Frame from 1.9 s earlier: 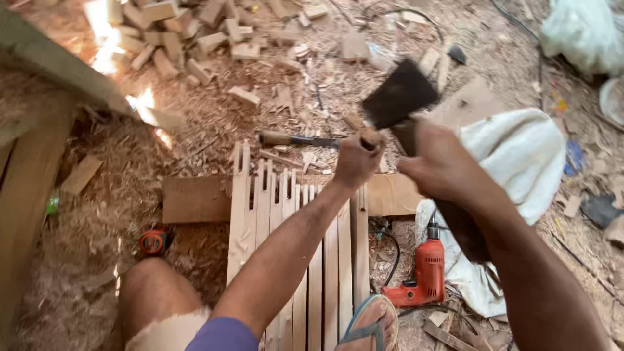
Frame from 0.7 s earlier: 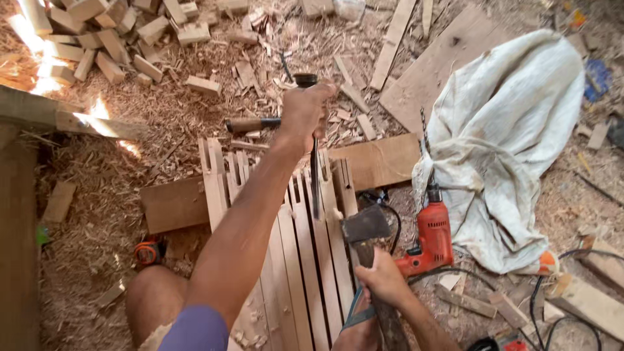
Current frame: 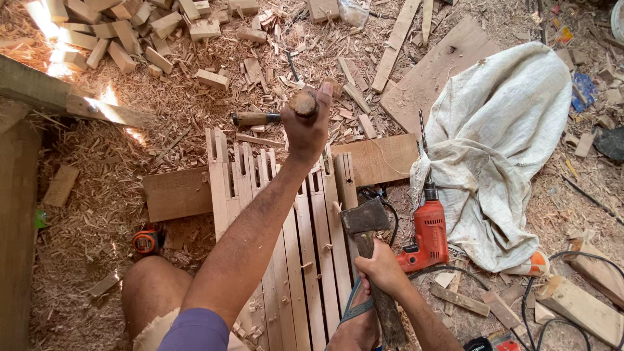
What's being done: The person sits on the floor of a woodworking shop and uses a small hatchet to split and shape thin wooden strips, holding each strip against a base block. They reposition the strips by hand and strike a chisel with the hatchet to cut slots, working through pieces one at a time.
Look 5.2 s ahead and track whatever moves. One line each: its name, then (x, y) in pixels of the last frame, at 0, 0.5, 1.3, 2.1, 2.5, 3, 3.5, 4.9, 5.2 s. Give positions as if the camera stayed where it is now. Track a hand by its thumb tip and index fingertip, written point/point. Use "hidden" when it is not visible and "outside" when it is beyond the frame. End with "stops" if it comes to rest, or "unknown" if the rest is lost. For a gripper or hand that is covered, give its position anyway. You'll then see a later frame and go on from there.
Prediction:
hatchet with dark head and wooden handle: (371, 254) (404, 219) (528, 124) (349, 82) (519, 66) (585, 87) (431, 112) (527, 67) (402, 139)
narrow chisel with round wooden handle: (310, 122) (332, 111) (338, 106) (328, 104) (341, 93) (344, 86) (335, 96) (337, 116) (333, 127)
left hand: (325, 95)/(327, 107) (353, 85)/(350, 97) (358, 77)/(352, 88) (348, 76)/(350, 88) (359, 62)/(362, 70) (362, 56)/(363, 70) (348, 56)/(348, 70) (358, 89)/(354, 102) (355, 98)/(352, 105)
right hand: (357, 263)/(363, 262) (385, 227)/(391, 216) (533, 6)/(521, 36) (346, 104)/(352, 83) outside (519, 34)/(539, 49) (412, 139)/(424, 122) (441, 70)/(454, 94) (392, 154)/(395, 126)

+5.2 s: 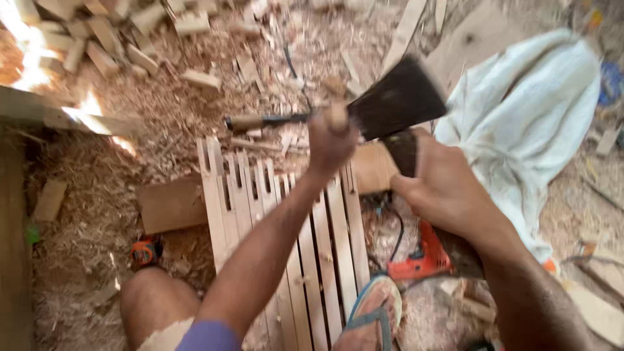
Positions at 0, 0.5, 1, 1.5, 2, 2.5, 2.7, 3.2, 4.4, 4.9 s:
hatchet with dark head and wooden handle: (409, 156) (370, 280) (367, 272) (366, 263) (366, 262) (368, 260) (369, 258) (369, 260) (378, 272) (417, 282)
narrow chisel with round wooden handle: (334, 135) (324, 119) (296, 216) (255, 245) (277, 256) (268, 200) (281, 191) (293, 181) (353, 131) (355, 225)
left hand: (357, 103)/(355, 110) (346, 77)/(344, 86) (327, 193)/(318, 203) (298, 267)/(304, 254) (308, 265)/(342, 263) (309, 187)/(307, 180) (319, 174)/(321, 170) (327, 165)/(326, 163) (378, 130)/(365, 124) (379, 261)/(377, 256)
right hand: (399, 172)/(402, 141) (360, 295)/(360, 287) (355, 284)/(359, 278) (352, 268)/(357, 265) (351, 267)/(355, 264) (352, 262)/(358, 262) (353, 260)/(360, 262) (353, 260)/(360, 261) (359, 272)/(366, 268) (393, 285)/(399, 280)

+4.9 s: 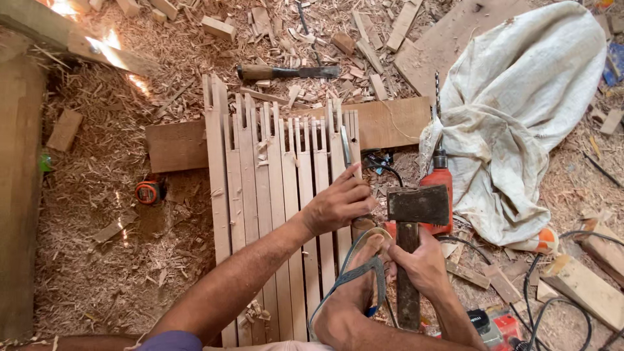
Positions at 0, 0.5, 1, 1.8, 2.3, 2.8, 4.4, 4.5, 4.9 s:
hatchet with dark head and wooden handle: (410, 242) (428, 249) (413, 281) (389, 249) (384, 235) (380, 205) hidden hidden hidden
narrow chisel with round wooden handle: (352, 177) (346, 172) (343, 163) (342, 157) (343, 151) (341, 145) (313, 73) (314, 73) (261, 60)
left hand: (374, 214)/(372, 208) (370, 210)/(367, 190) (369, 188)/(364, 180) (368, 178)/(358, 171) (362, 172)/(359, 168) (361, 168)/(359, 166) (333, 70)/(330, 57) (333, 73)/(329, 60) (293, 49)/(279, 34)
right hand: (387, 243)/(392, 241) (402, 253)/(408, 235) (397, 260)/(401, 241) (388, 225)/(390, 221) (378, 227)/(382, 219) (385, 212)/(387, 208) unknown

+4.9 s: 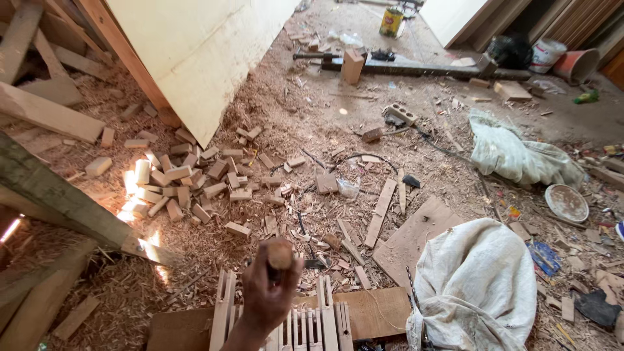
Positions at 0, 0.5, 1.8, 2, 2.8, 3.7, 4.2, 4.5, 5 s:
hatchet with dark head and wooden handle: hidden hidden (340, 284) (336, 285) (350, 295) outside outside outside (393, 248)
narrow chisel with round wooden handle: (277, 267) (256, 249) (206, 287) (231, 267) (217, 262) (312, 258) (319, 271) (327, 268) (328, 267)
left hand: (300, 260)/(291, 250) (282, 244)/(269, 227) (249, 284)/(251, 266) (274, 268)/(277, 252) (246, 260)/(246, 251) (330, 242)/(330, 254) (338, 259)/(343, 263) (347, 256)/(346, 267) (340, 240)/(338, 251)

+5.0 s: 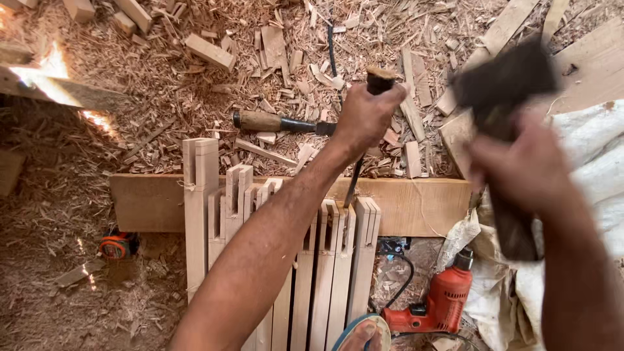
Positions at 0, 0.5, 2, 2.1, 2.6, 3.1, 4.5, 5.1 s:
hatchet with dark head and wooden handle: (505, 137) (509, 60) (488, 86) (485, 83) (435, 223) (403, 234) (454, 288) (480, 338)
narrow chisel with round wooden handle: (367, 132) (361, 125) (351, 141) (355, 140) (365, 233) (358, 302) (349, 252) (361, 217)
left hand: (401, 89)/(390, 108) (394, 84)/(388, 97) (378, 109)/(375, 123) (376, 109)/(375, 116) (394, 230)/(384, 239) (406, 280)/(381, 296) (386, 244)/(367, 255) (394, 215)/(382, 219)
right hand: (463, 147)/(468, 143) (434, 3)/(439, 13) (441, 92)/(451, 80) (438, 74)/(442, 56) (407, 213)/(413, 204) (394, 237)/(412, 239) (427, 297)/(429, 285) outside/(466, 330)

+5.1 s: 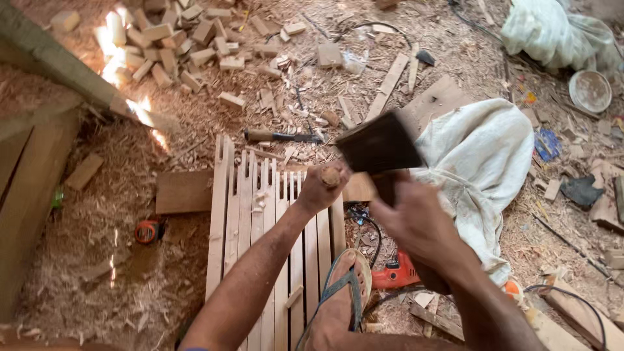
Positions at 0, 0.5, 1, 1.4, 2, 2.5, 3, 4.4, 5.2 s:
hatchet with dark head and wooden handle: (392, 185) (371, 205) (394, 266) (357, 265) (391, 277) (398, 268) (414, 265) (404, 248) (396, 259)
narrow chisel with round wooden handle: (330, 181) (322, 179) (325, 239) (325, 216) (327, 239) (306, 191) (325, 204) (323, 241) (306, 170)
left hand: (348, 174)/(343, 182) (347, 159)/(341, 165) (348, 256)/(331, 260) (348, 231)/(333, 238) (346, 252)/(333, 263) (333, 188)/(320, 198) (348, 200)/(334, 210) (351, 238)/(336, 244) (330, 157)/(315, 177)
right hand: (384, 202)/(387, 190) (359, 219)/(369, 204) (377, 272)/(385, 243) (361, 276)/(364, 268) (367, 276)/(377, 261) (375, 270)/(381, 260) (388, 265)/(394, 262) (383, 252)/(393, 247) (373, 265)/(377, 276)

